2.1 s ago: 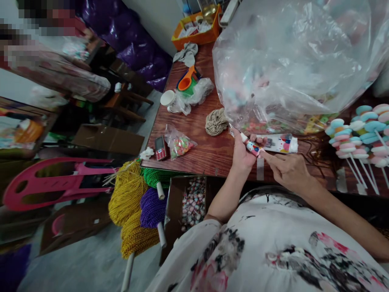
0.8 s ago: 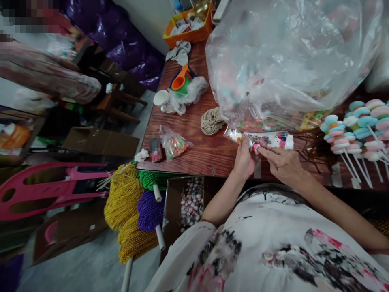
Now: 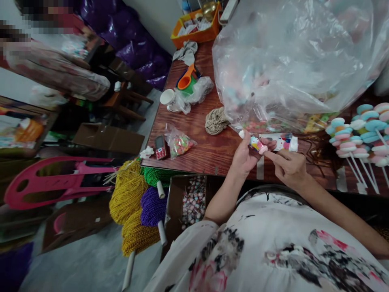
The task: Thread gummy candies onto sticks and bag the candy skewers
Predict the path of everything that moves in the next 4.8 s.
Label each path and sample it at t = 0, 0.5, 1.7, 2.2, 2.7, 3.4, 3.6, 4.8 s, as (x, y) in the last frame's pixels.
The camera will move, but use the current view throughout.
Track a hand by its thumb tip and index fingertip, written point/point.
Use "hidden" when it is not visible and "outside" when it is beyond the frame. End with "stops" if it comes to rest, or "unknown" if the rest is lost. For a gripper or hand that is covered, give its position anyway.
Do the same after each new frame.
candy skewer in printed sleeve: (254, 142) (254, 143) (260, 147) (263, 166) (263, 163) (260, 167) (268, 165) hidden
left hand: (248, 130)/(261, 138) (250, 132)/(263, 142) (265, 161)/(266, 149) (274, 182)/(268, 176) (283, 178)/(279, 169) (267, 150)/(268, 156) (271, 152)/(274, 150) (270, 193)/(272, 191)
right hand: (277, 160)/(264, 153) (276, 161)/(263, 153) (293, 153)/(287, 155) (303, 158)/(296, 162) unknown

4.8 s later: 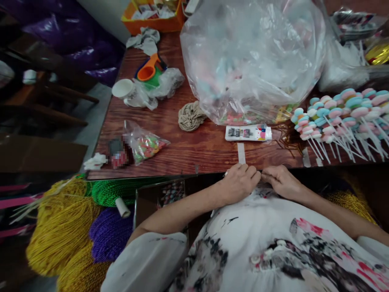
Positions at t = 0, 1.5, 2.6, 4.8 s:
candy skewer in printed sleeve: hidden (252, 153) (248, 193) (163, 216)
gold twist tie: hidden (259, 140) (262, 180) hidden
left hand: (254, 180)/(256, 178) (260, 143)/(257, 152) (262, 194)/(261, 197) (169, 210)/(161, 213)
right hand: (261, 176)/(268, 184) (263, 145)/(259, 139) (272, 188)/(262, 193) unknown

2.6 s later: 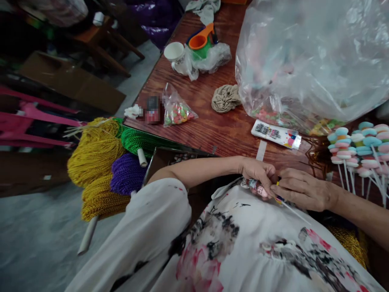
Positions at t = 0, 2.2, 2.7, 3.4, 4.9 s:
candy skewer in printed sleeve: (260, 190) (171, 178) hidden hidden hidden
clear printed candy sleeve: hidden hidden hidden (285, 136) (295, 120)
left hand: (277, 197)/(270, 199) (177, 175)/(170, 174) (272, 153)/(280, 149) (278, 138)/(279, 137) (294, 127)/(283, 125)

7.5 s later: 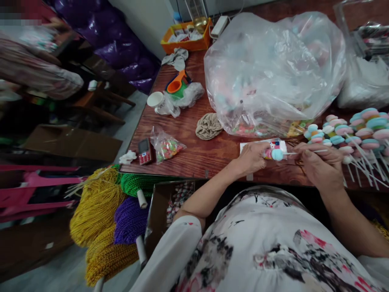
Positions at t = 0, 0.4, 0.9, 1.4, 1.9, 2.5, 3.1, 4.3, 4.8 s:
candy skewer with blue end marshmallows: (269, 153) (268, 157) (266, 162) (261, 180) (250, 191) (262, 162) (267, 163) (257, 183) (253, 195)
clear printed candy sleeve: (269, 153) (269, 156) (268, 160) (262, 179) (251, 192) (267, 162) (268, 161) (259, 183) (255, 197)
left hand: (277, 162)/(273, 156) (285, 164)/(280, 159) (277, 150)/(275, 157) (276, 168)/(275, 176) (272, 193)/(263, 196) (267, 165)/(269, 167) (276, 163)/(280, 160) (278, 186)/(273, 188) (269, 214)/(271, 207)
right hand: (302, 152)/(299, 151) (278, 153)/(276, 154) (286, 152)/(277, 145) (272, 166)/(275, 167) (274, 184)/(270, 187) (302, 170)/(304, 168) (280, 164)/(270, 157) (288, 188)/(279, 189) (279, 207)/(270, 207)

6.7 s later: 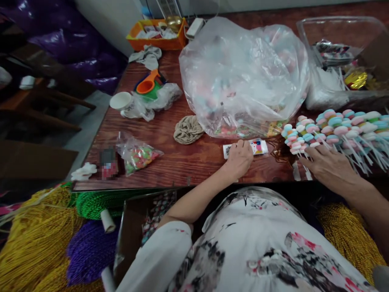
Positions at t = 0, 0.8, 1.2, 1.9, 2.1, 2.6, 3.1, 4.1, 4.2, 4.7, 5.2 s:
candy skewer with pink, blue and white marshmallows: hidden hidden (289, 133) (247, 126) (278, 138) (271, 148) (278, 161) (276, 162) (278, 160) (288, 150) (278, 159)
left hand: (249, 154)/(249, 150) (247, 150)/(248, 153) (250, 148)/(247, 151) (247, 150)/(245, 153) (243, 151)/(245, 152) (246, 151)/(243, 153) (246, 149)/(244, 150) (247, 154)/(243, 155) (247, 154)/(241, 155) (249, 153)/(246, 154) (255, 159)/(249, 160)
right hand: (310, 159)/(302, 160) (309, 160)/(299, 154) (330, 151)/(318, 140) (274, 136)/(271, 135) (312, 144)/(310, 145) (309, 150)/(307, 147) (295, 164)/(293, 165) (292, 169)/(286, 169) unknown

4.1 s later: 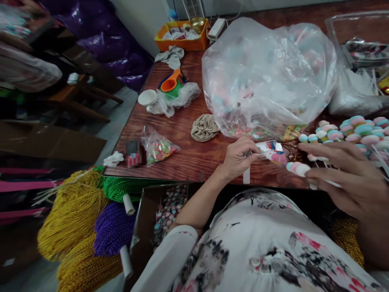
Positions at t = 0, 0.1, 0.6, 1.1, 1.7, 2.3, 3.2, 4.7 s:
candy skewer with pink, blue and white marshmallows: (296, 168) (298, 166) (309, 156) (297, 165) (291, 163) (287, 160) (279, 158) (282, 150)
clear printed candy sleeve: (267, 152) (266, 151) (267, 152) (267, 159) (266, 162) (267, 160) (268, 162) (267, 151)
left hand: (264, 156)/(259, 157) (263, 156)/(257, 156) (265, 155)/(261, 156) (270, 162)/(264, 162) (270, 165)/(265, 165) (268, 164)/(260, 164) (278, 177)/(275, 161) (264, 162)/(265, 148)

